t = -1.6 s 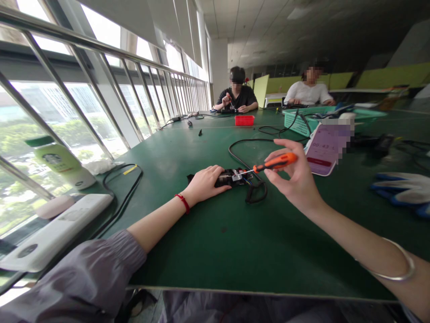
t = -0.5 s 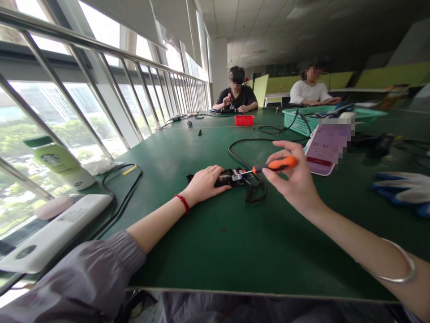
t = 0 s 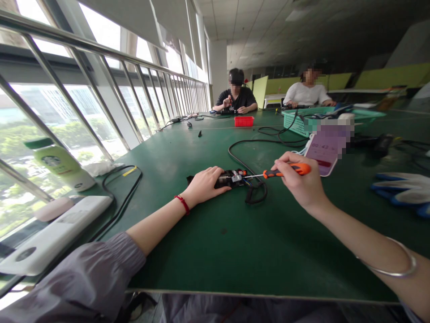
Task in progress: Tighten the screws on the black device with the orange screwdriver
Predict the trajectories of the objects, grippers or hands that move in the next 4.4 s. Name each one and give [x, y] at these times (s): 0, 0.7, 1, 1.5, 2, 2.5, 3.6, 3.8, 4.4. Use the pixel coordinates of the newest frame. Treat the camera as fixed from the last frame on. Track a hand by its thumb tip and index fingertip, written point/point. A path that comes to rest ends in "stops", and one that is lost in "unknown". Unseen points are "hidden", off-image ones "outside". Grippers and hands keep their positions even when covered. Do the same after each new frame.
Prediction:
orange and black screwdriver: [282, 171] [279, 170] [279, 171] [279, 170] [270, 163] [271, 162] [251, 199] stops
black corded device: [220, 180] [220, 180] [220, 180] [221, 180] [220, 178] [220, 178] [143, 165] [145, 168] [154, 155]
left hand: [231, 188]/[224, 176] [230, 188]/[224, 176] [230, 188]/[224, 177] [231, 188]/[224, 177] [228, 182]/[224, 176] [226, 183]/[223, 177] [151, 163]/[142, 156] [151, 169]/[145, 160] [161, 157]/[160, 150]
right hand: [274, 163]/[275, 174] [270, 164]/[274, 172] [271, 164]/[275, 172] [268, 162]/[272, 160] [267, 172]/[279, 145] [269, 170]/[277, 149] [254, 211]/[244, 204] stops

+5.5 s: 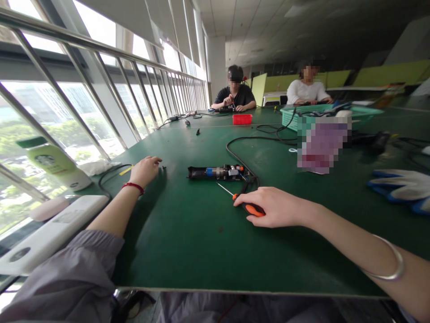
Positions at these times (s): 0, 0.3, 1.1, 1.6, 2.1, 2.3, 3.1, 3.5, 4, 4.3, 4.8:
orange and black screwdriver: [246, 205] [246, 205] [245, 205] [244, 187] [255, 170] [253, 175] [246, 190] stops
left hand: [157, 164]/[162, 163] [165, 166]/[168, 167] [182, 170]/[186, 171] [182, 164]/[185, 163] [224, 182]/[229, 184] [218, 178]/[224, 180] [217, 176]/[221, 174] [217, 177]/[221, 176] [225, 183]/[229, 181] stops
right hand: [251, 219]/[235, 208] [252, 219]/[235, 208] [251, 218]/[235, 207] [249, 198]/[233, 188] [256, 177]/[247, 169] [254, 182]/[246, 176] [246, 199]/[239, 192] stops

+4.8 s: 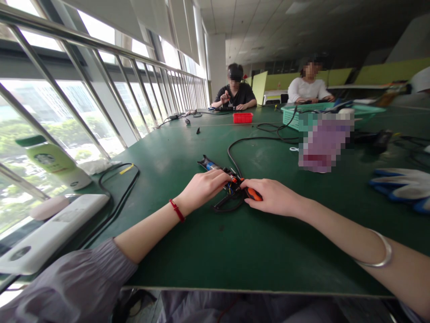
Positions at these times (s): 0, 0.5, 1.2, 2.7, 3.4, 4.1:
orange and black screwdriver: [248, 189] [248, 189] [249, 181] [264, 164] [270, 162] [269, 162]
left hand: [227, 184]/[230, 182] [224, 184]/[231, 183] [221, 180]/[225, 176] [225, 178]/[223, 169] stops
right hand: [248, 200]/[240, 191] [247, 200]/[239, 191] [252, 193]/[242, 181] [264, 166]/[263, 161] [269, 163]/[269, 158] [270, 164]/[271, 145]

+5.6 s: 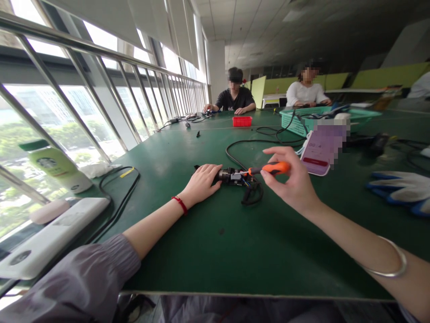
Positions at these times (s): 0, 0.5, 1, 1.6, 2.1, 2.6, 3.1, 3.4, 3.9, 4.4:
right hand: [262, 173]/[264, 156] [262, 172]/[266, 153] [259, 170]/[262, 157] [259, 171]/[266, 149] [257, 172]/[259, 161] [260, 172]/[262, 156] [261, 173]/[270, 147] [260, 172]/[261, 162] [260, 176]/[263, 157] [262, 176]/[273, 151]

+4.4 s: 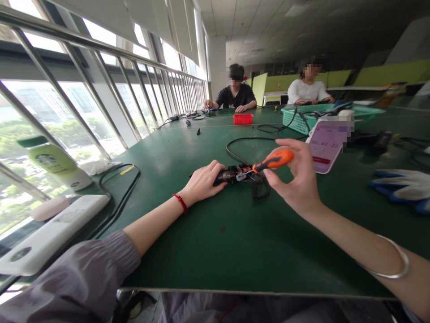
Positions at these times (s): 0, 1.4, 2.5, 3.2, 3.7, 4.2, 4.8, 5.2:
orange and black screwdriver: [269, 162] [272, 161] [278, 173] [276, 170] [278, 172] [279, 170] [276, 172] [274, 175]
right hand: [264, 172]/[276, 146] [264, 169]/[274, 146] [259, 169]/[261, 161] [263, 168]/[274, 142] [262, 167]/[272, 148] [266, 164]/[276, 148] [262, 170]/[266, 156] [260, 173]/[262, 161]

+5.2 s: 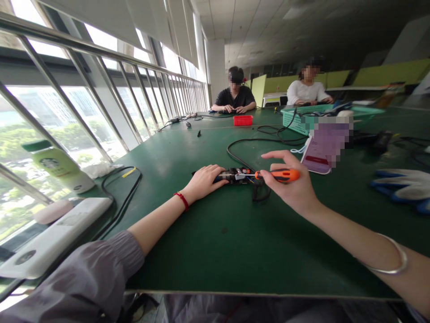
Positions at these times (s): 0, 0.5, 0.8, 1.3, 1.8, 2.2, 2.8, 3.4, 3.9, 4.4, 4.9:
orange and black screwdriver: [275, 175] [270, 169] [270, 182] [272, 181] [273, 182] [250, 206] [250, 208] [249, 207] [264, 168] [254, 179] [254, 179]
black corded device: [222, 176] [221, 176] [221, 177] [220, 177] [220, 177] [202, 170] [148, 162] [153, 163] [221, 175] [227, 179] [227, 178]
left hand: [228, 181]/[226, 173] [228, 181]/[224, 174] [228, 182]/[224, 174] [227, 183]/[224, 174] [228, 183]/[224, 174] [209, 175]/[204, 169] [158, 161]/[150, 157] [161, 162]/[157, 157] [223, 183]/[224, 170] [175, 166]/[179, 157] [177, 167]/[187, 161]
right hand: [261, 173]/[262, 162] [261, 175]/[263, 158] [255, 182]/[255, 184] [255, 179]/[256, 169] [257, 180]/[255, 177] [245, 214]/[237, 209] [246, 217]/[237, 211] [246, 216]/[236, 210] [253, 176]/[251, 163] [251, 191]/[243, 176] [250, 191]/[243, 176]

